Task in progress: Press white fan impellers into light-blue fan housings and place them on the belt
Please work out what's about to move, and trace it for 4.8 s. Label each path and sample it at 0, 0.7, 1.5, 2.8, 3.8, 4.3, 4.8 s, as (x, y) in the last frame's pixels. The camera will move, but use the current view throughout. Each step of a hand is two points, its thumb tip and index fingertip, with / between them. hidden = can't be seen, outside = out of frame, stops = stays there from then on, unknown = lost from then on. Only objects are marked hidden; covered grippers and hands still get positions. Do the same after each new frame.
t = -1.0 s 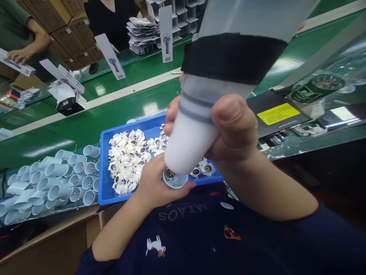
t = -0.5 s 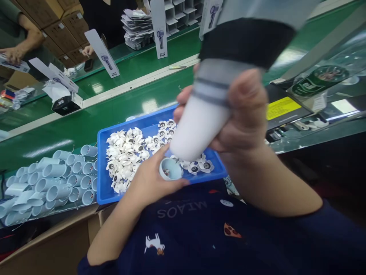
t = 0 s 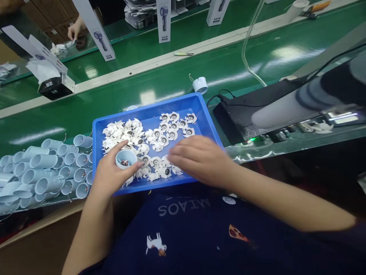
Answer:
white glue dispenser with black tape: (317, 95) (317, 95) (317, 95) (290, 105) hidden hidden (273, 119)
light-blue fan housing: (126, 160) (130, 162) (151, 169) (117, 104) stops
light-blue fan housing: hidden hidden hidden (63, 135) (183, 178) (170, 167) (114, 158)
white fan impeller: hidden (163, 154) (159, 170) hidden hidden hidden hidden
left hand: (140, 162)/(127, 143) (143, 168)/(134, 150) (163, 168)/(157, 151) (70, 138)/(48, 133) (203, 183)/(189, 169) (179, 177)/(170, 147) (129, 159)/(115, 144)
right hand: (170, 162)/(166, 163) (167, 156)/(162, 154) (160, 168)/(161, 167) (249, 123)/(272, 100) unknown

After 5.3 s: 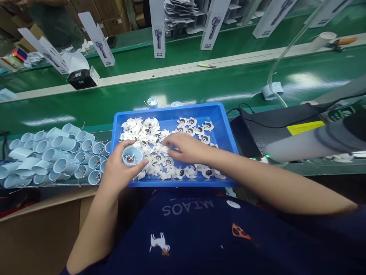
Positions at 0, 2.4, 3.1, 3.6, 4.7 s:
white glue dispenser with black tape: (326, 139) hidden hidden hidden (320, 134)
light-blue fan housing: (132, 157) (164, 102) stops
light-blue fan housing: hidden (163, 147) (200, 172) (201, 173) (137, 145)
left hand: (146, 160)/(134, 144) (163, 155)/(167, 131) (227, 173)/(215, 165) (224, 174)/(213, 166) (156, 149)/(142, 129)

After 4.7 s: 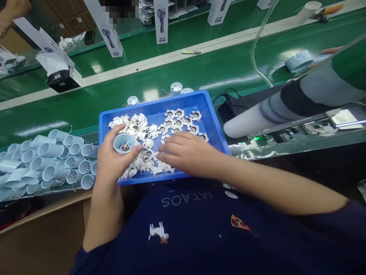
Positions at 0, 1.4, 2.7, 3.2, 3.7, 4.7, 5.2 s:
white glue dispenser with black tape: (286, 103) (286, 103) (286, 103) (286, 103) outside outside (330, 103)
light-blue fan housing: (125, 144) (149, 164) (119, 101) (125, 103) stops
light-blue fan housing: hidden hidden hidden (90, 151) (174, 158) (171, 162) (136, 170)
left hand: (141, 145)/(126, 127) (158, 173)/(152, 148) (123, 101)/(119, 101) (93, 156)/(94, 146) (177, 170)/(182, 145) (181, 176)/(177, 145) (145, 169)/(136, 161)

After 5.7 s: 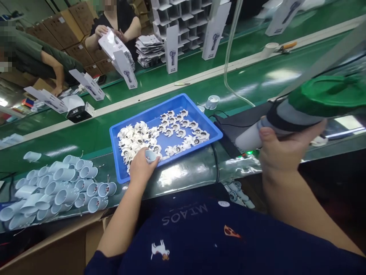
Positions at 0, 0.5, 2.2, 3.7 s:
white glue dispenser with black tape: (292, 129) (289, 129) (274, 133) (274, 133)
blue plastic tray of impellers: (162, 135) (172, 157) (164, 159) (164, 159)
light-blue fan housing: (150, 156) (150, 183) (146, 178) (157, 181)
left hand: (156, 159)/(148, 151) (155, 182)/(148, 173) (154, 182)/(147, 168) (162, 183)/(157, 170)

